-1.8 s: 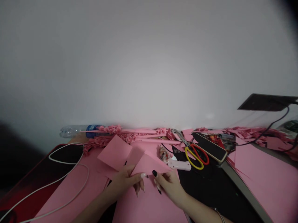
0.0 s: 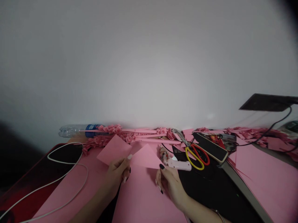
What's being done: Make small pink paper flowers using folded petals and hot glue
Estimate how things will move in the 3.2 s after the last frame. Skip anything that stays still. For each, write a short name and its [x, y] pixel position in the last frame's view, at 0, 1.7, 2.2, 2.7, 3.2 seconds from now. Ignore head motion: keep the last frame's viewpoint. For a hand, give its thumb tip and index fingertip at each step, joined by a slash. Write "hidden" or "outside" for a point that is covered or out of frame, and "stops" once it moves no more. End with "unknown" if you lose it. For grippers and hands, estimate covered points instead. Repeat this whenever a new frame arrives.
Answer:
small pink paper square: [146, 159] [143, 159] [142, 160] [152, 166] [153, 176]
left hand: [133, 156]/[127, 172] [130, 154]/[130, 170] [128, 156]/[131, 156] [142, 169]/[140, 173] [147, 175]/[145, 188]
right hand: [161, 164]/[159, 184] [156, 168]/[152, 189] [154, 170]/[151, 188] [159, 169]/[151, 171] [151, 170]/[149, 173]

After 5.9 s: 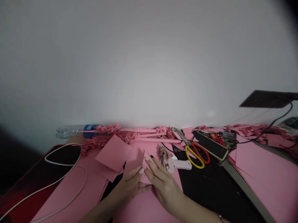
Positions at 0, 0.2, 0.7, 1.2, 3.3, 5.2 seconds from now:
small pink paper square: [146, 168] [146, 169] [147, 169] [146, 169] [151, 178] [149, 182]
right hand: [159, 180]/[143, 168] [158, 181]/[143, 169] [157, 184]/[143, 168] [157, 187]/[143, 167] [151, 170]/[158, 180] [146, 179]/[154, 187]

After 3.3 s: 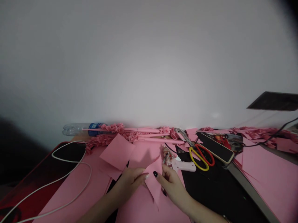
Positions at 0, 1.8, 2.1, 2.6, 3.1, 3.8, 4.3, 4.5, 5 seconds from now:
small pink paper square: [154, 178] [152, 183] [153, 187] [153, 194] [153, 200] [152, 182] [150, 176] [149, 173] [142, 162]
left hand: [148, 174]/[142, 186] [149, 170]/[140, 183] [151, 177]/[141, 187] [151, 187]/[137, 194] [149, 196]/[136, 206] [153, 177]/[148, 188] [147, 169]/[136, 178] [144, 166]/[134, 176] [139, 157]/[130, 169]
right hand: [154, 171]/[161, 180] [150, 180]/[157, 188] [153, 176]/[160, 191] [155, 177]/[163, 189] [162, 166]/[168, 179] [153, 175]/[160, 191] [154, 174]/[162, 187] [151, 177]/[163, 189] [150, 180]/[158, 196]

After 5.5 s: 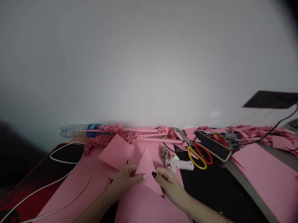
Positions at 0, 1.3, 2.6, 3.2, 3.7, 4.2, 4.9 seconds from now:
small pink paper square: [148, 172] [141, 180] [139, 178] [134, 171] [140, 174] stops
right hand: [152, 173]/[159, 186] [149, 188]/[160, 195] [149, 184]/[155, 196] [148, 185]/[150, 181] [155, 189]/[142, 162] [150, 185]/[144, 166] [151, 183]/[143, 167]

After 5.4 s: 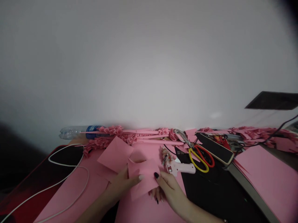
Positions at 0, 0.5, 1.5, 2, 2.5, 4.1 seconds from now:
left hand: [144, 172]/[146, 169] [147, 173]/[148, 178] [138, 171]/[144, 174] [146, 172]/[149, 164] [145, 175]/[146, 166] [145, 176]/[146, 168]
right hand: [156, 172]/[150, 192] [151, 179]/[150, 189] [161, 175]/[155, 176] [152, 175]/[150, 165] unknown

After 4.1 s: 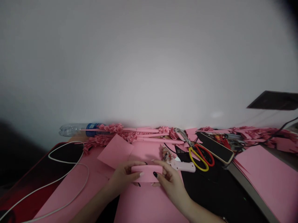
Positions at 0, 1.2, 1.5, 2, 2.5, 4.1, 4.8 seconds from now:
right hand: [153, 173]/[152, 162] [153, 173]/[151, 161] [153, 174]/[153, 160] [155, 171]/[154, 156] [157, 166]/[153, 162] unknown

